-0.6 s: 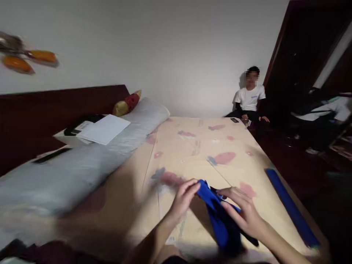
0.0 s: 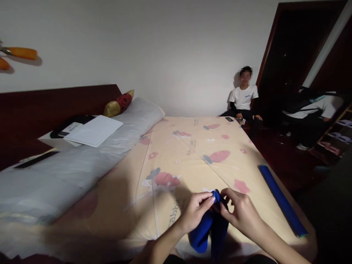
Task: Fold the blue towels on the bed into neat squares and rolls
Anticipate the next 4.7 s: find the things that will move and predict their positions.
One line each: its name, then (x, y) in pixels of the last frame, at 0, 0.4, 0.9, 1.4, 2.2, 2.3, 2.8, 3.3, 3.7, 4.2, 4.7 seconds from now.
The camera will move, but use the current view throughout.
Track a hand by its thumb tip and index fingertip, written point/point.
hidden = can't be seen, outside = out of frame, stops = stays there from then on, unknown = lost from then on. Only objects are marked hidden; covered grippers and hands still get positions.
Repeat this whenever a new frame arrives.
blue towel: (210, 227) (218, 209) (211, 198) (208, 192) (207, 195) (207, 196) (208, 202) stops
left hand: (216, 198)/(218, 207) (190, 188)/(192, 191) unknown
right hand: (223, 204)/(221, 202) (246, 188)/(246, 189) unknown

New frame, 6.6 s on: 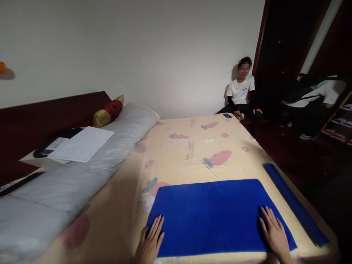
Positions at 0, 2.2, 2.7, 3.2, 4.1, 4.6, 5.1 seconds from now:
blue towel: (213, 215) (212, 215) (213, 215) (216, 219) (204, 212) (205, 227) (214, 252)
left hand: (160, 233)/(164, 218) (208, 182)/(207, 182) (209, 177)/(206, 179) (213, 168)/(208, 169) (155, 162)/(151, 163) (149, 185)/(146, 184) (147, 189)/(144, 191)
right hand: (261, 222)/(263, 209) (204, 215)/(205, 212) unknown

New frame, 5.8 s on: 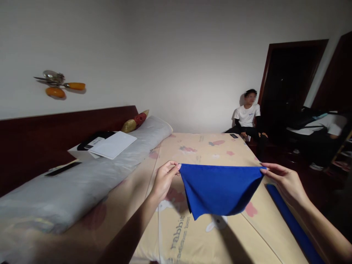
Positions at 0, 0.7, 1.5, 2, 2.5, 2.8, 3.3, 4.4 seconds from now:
blue towel: (219, 189) (221, 204) (217, 205) (213, 210) (213, 170) (213, 203) (214, 217) (214, 223)
left hand: (182, 165)/(178, 166) (182, 174)/(180, 174) (180, 175)/(178, 173) (182, 183)/(180, 180) (185, 169)/(183, 168) (190, 225)/(187, 225) (181, 249)/(187, 251) (201, 232)/(199, 217)
right hand: (262, 169)/(261, 165) (260, 179)/(263, 180) (257, 187)/(257, 183) (246, 185)/(249, 187) (243, 169)/(243, 170) (245, 224)/(242, 225) (247, 251)/(242, 250) (230, 235)/(233, 222)

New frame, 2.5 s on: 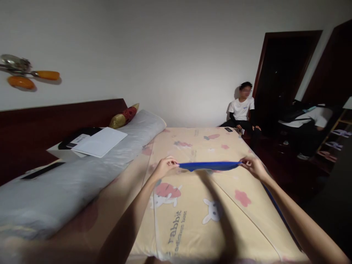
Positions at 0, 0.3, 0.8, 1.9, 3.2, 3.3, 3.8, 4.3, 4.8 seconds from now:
blue towel: (209, 166) (208, 197) (210, 210) (210, 215) stops
left hand: (179, 167)/(177, 165) (186, 221)/(183, 221) (178, 243)/(184, 245) (197, 225)/(196, 212) (194, 187)/(192, 179) (194, 187)/(192, 179) (202, 188)/(202, 179) (201, 193)/(202, 183) (190, 230)/(196, 217)
right hand: (239, 164)/(239, 165) (240, 216)/(237, 217) (242, 239)/(237, 239) (225, 226)/(229, 213) (221, 189)/(222, 181) (221, 189)/(222, 181) (212, 188)/(212, 181) (214, 190)/(215, 184) (233, 226)/(232, 212)

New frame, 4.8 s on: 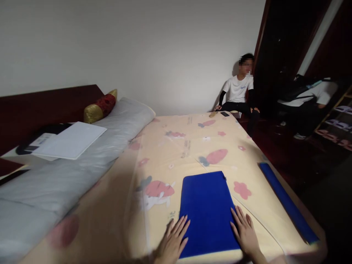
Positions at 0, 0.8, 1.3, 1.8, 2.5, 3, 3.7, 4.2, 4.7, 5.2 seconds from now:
blue towel: (208, 212) (208, 212) (210, 208) (208, 206) (209, 208) (209, 207) (210, 207) (209, 207) (208, 203) (208, 203)
left hand: (186, 236)/(192, 221) outside/(190, 250) (179, 254)/(184, 252) unknown
right hand: (233, 224)/(232, 209) (243, 252)/(237, 236) (246, 244)/(242, 238) (243, 234)/(240, 229) outside/(195, 249) (239, 247)/(236, 233) (228, 254)/(218, 241) (245, 242)/(238, 234) (242, 228)/(237, 223) (226, 235)/(221, 231)

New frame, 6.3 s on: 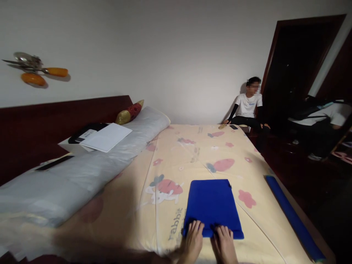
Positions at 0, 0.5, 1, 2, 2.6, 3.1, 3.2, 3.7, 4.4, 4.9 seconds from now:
left hand: (199, 234)/(204, 226) (193, 228)/(197, 221) (187, 227)/(190, 220) (183, 223)/(184, 213) (196, 241)/(202, 229) (184, 240)/(191, 234) (184, 240)/(191, 236) (205, 234)/(211, 225) (198, 230)/(201, 218) (198, 245)/(206, 232)
right hand: (216, 236)/(214, 231) (227, 237)/(225, 228) (229, 231)/(227, 222) (235, 227)/(232, 219) (233, 241)/(226, 229) (238, 238)/(232, 235) (238, 239)/(233, 237) (218, 236)/(212, 227) (227, 231)/(222, 222) (233, 245)/(225, 231)

